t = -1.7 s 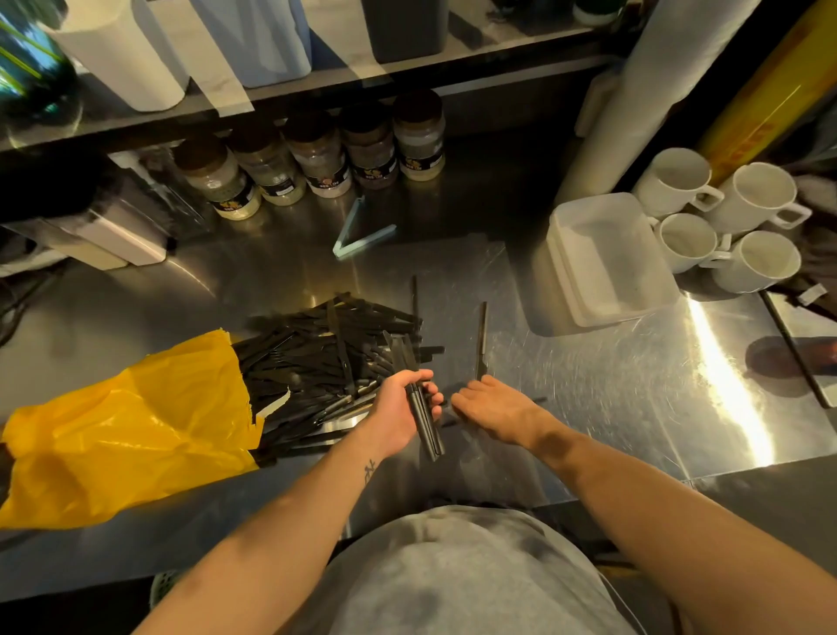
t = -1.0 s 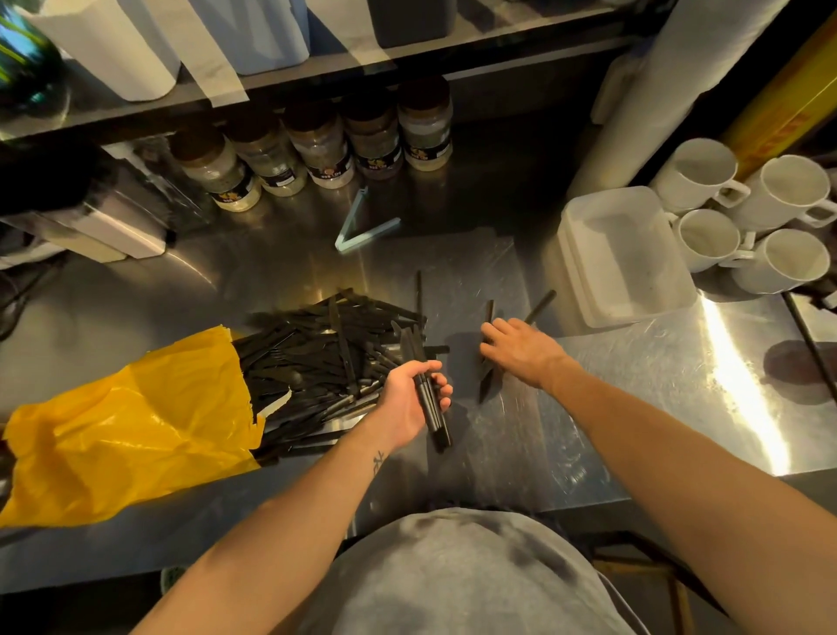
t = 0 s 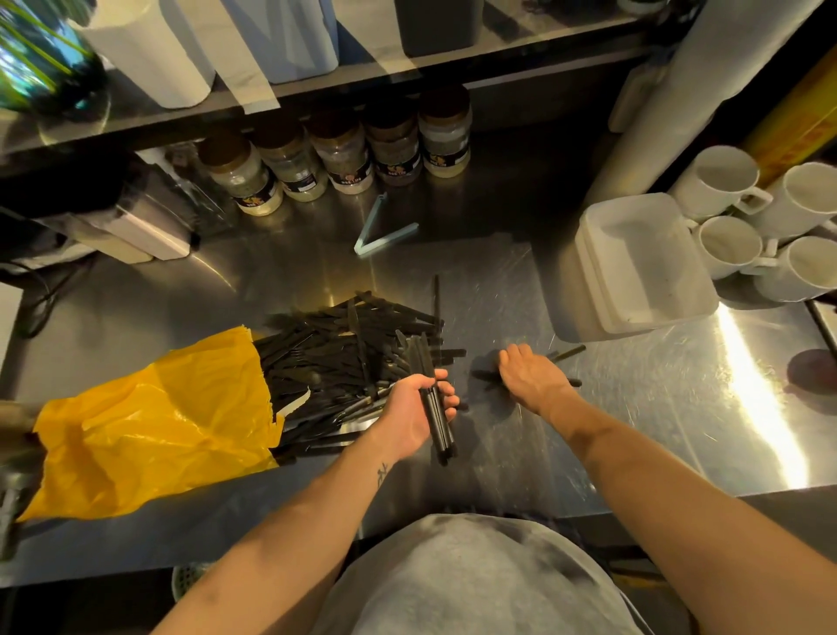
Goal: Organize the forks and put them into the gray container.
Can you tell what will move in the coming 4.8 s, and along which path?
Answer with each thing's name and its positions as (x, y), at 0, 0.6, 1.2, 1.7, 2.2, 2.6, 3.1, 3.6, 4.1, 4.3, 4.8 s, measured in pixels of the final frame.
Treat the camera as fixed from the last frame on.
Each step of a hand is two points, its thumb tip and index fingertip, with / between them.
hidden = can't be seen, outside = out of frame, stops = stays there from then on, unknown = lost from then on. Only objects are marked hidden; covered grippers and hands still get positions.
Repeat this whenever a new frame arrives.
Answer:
bundle of black plastic knives: (432, 398) (409, 418) (407, 430) (400, 423) (380, 412) (356, 404) (333, 410) (290, 401) (306, 402) (295, 398) (285, 392)
black plastic knife: (526, 378) (440, 398) (418, 404) hidden hidden hidden hidden hidden hidden hidden hidden
black plastic knife: (536, 367) (439, 403) (421, 408) hidden hidden hidden hidden hidden hidden hidden hidden
black plastic knife: (437, 308) (437, 308) (437, 308) (437, 308) (437, 308) (437, 308) (429, 312) (367, 393) (319, 396) hidden hidden
left hand: (434, 386)/(446, 378) (416, 410)/(423, 397) (415, 392)/(433, 416) (427, 407)/(422, 411) (399, 383)/(399, 395) (374, 375)/(372, 392) (348, 381)/(348, 397) (295, 373)/(302, 385) (313, 371)/(325, 385) (303, 364)/(313, 382) (297, 363)/(310, 374)
right hand: (515, 371)/(508, 359) (440, 364)/(439, 375) (414, 375)/(422, 372) (417, 353)/(423, 327) (434, 338)/(435, 332) (428, 351)/(445, 346) (434, 336)/(438, 335) (368, 346)/(365, 359) (327, 361)/(328, 363) (352, 349)/(358, 352) (358, 355)/(374, 353)

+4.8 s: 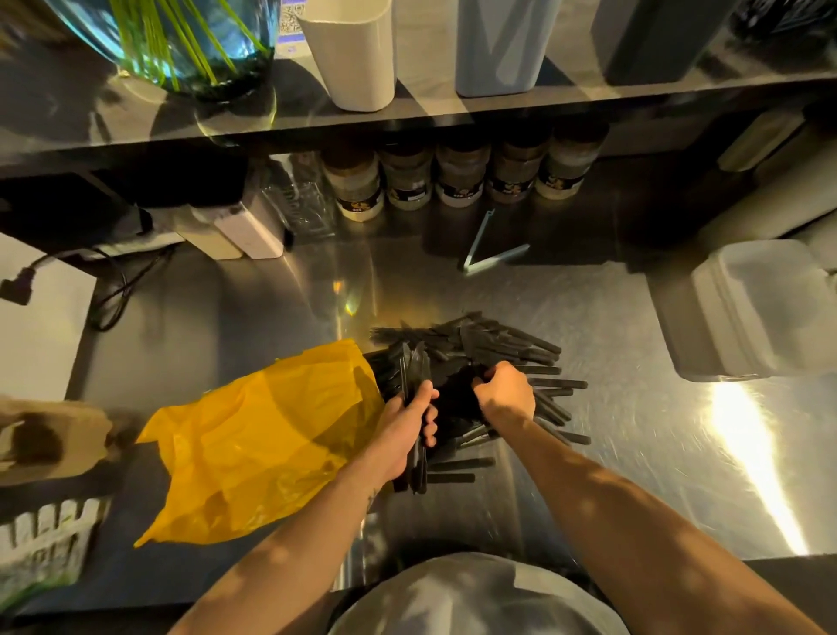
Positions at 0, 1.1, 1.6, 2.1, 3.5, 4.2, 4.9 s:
bundle of black plastic knives: (415, 416) (444, 392) (470, 399) (482, 400) (501, 380) (562, 274) outside
left hand: (430, 386)/(438, 398) (447, 366)/(458, 372) (472, 373)/(490, 375) (474, 388)/(503, 382) (528, 358)/(521, 364) (614, 245)/(614, 275) outside
right hand: (476, 379)/(489, 378) (475, 415)/(471, 421) (489, 441)/(474, 445) (499, 447)/(486, 454) (524, 433)/(510, 429) (640, 311)/(565, 316) outside

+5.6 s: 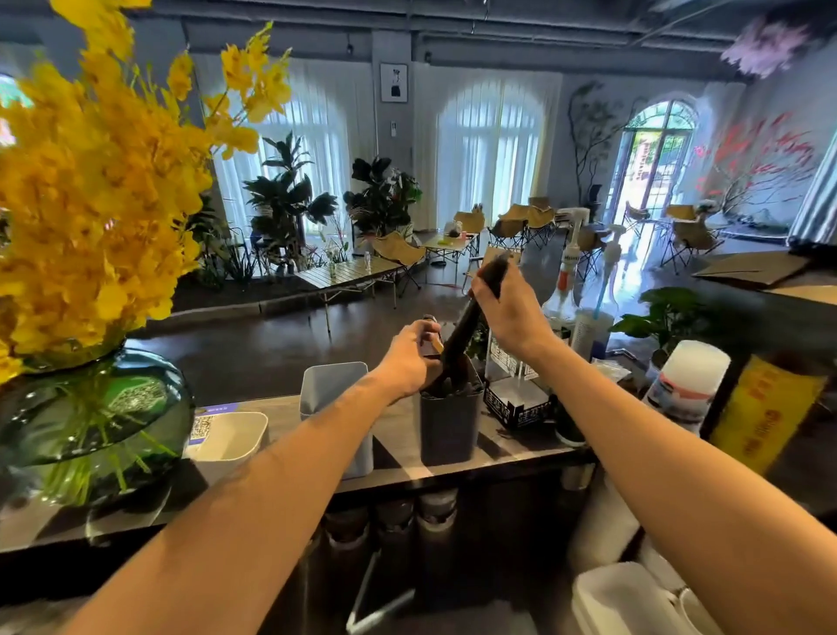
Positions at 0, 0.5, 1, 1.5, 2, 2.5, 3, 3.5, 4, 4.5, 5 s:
bundle of black plastic knives: (467, 327) (450, 369) (443, 379) stops
left hand: (438, 371)/(436, 338) (444, 396)/(437, 360) (439, 409)/(426, 354) (397, 606)/(386, 531) outside outside outside outside outside outside outside
right hand: (475, 281)/(478, 278) (443, 349)/(442, 342) (449, 357)/(450, 337) (406, 585)/(391, 556) outside outside outside outside outside outside outside

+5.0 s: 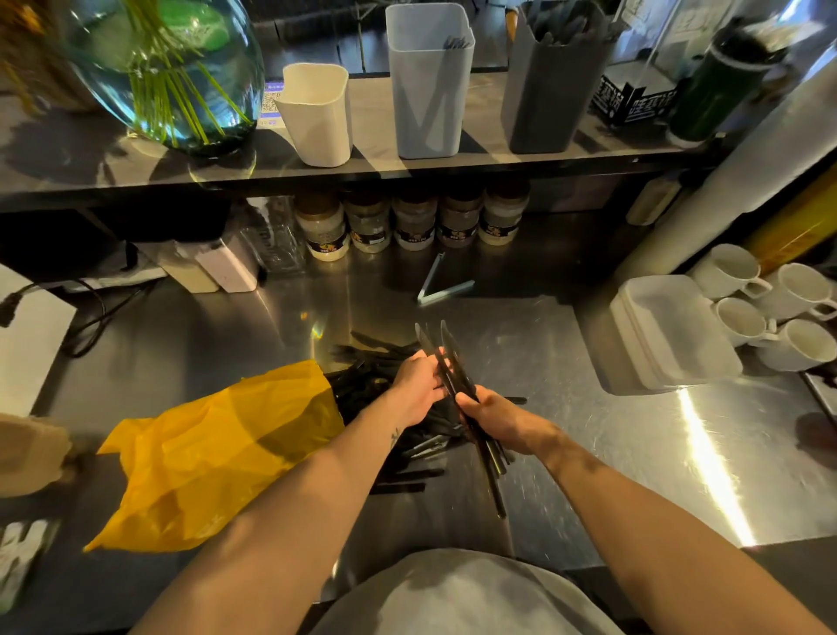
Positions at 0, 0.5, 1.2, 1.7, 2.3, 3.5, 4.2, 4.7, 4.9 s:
second bundle of black plastic knives: (468, 403) (459, 391) (443, 368) (442, 357) (470, 363) (471, 334) (512, 210) (569, 138) (587, 106)
left hand: (434, 360)/(454, 355) (458, 362)/(450, 360) (409, 330)/(404, 323) (441, 343)/(435, 335) (482, 376)/(497, 378) (502, 321)/(500, 324) (544, 171)/(539, 208) (588, 152)/(581, 139) (608, 112)/(582, 122)
right hand: (456, 392)/(455, 408) (445, 384)/(442, 390) (470, 372)/(454, 398) (488, 353)/(458, 365) (506, 286)/(490, 284) (497, 273)/(488, 284) (572, 235)/(518, 219) (610, 78)/(556, 117) (582, 51)/(578, 70)

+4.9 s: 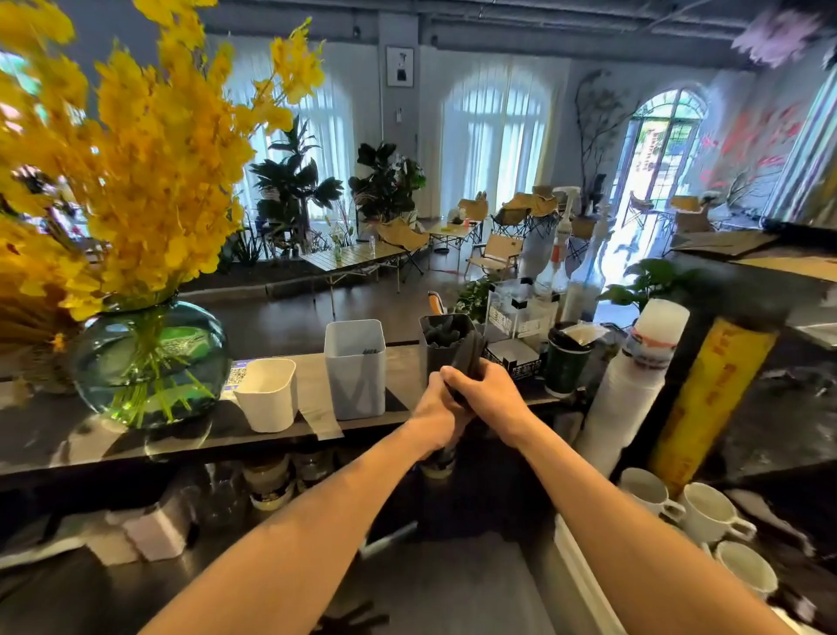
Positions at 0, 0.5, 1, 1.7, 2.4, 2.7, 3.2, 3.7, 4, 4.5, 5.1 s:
second bundle of black plastic knives: (459, 393) (476, 305) (467, 301) (453, 325) stops
left hand: (475, 396)/(462, 400) (479, 341)/(455, 311) (450, 333)/(441, 309) (450, 332)/(433, 305) (406, 454)/(404, 416) (355, 583)/(361, 543) outside outside outside outside outside
right hand: (444, 366)/(447, 373) (475, 278)/(477, 302) (467, 271)/(471, 287) (455, 305)/(468, 291) (441, 436)/(432, 412) (403, 565)/(394, 542) outside outside outside outside outside

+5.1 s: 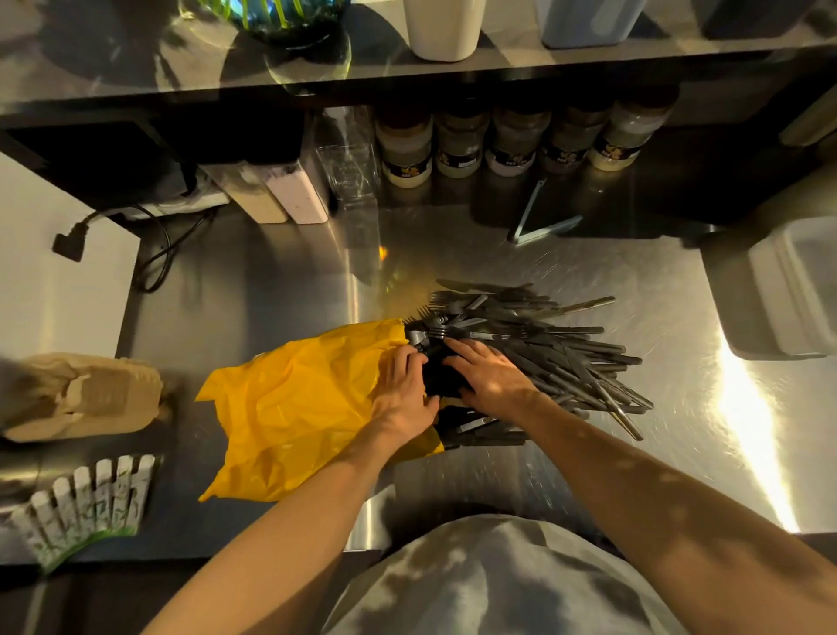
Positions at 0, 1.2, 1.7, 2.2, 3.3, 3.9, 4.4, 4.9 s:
bunch of black plastic forks: hidden hidden (497, 345) (507, 291) (592, 334) (576, 369) stops
left hand: (440, 394)/(427, 357) (450, 385)/(457, 355) (449, 356)/(445, 342) (497, 342)/(492, 319) (539, 351)/(541, 342) (566, 324)/(562, 322) (539, 315)/(536, 309) (519, 300)/(527, 297)
right hand: (460, 391)/(444, 355) (479, 357)/(469, 324) (497, 337)/(491, 309) (508, 305)/(491, 297) (585, 332)/(574, 323) (569, 360)/(557, 373) stops

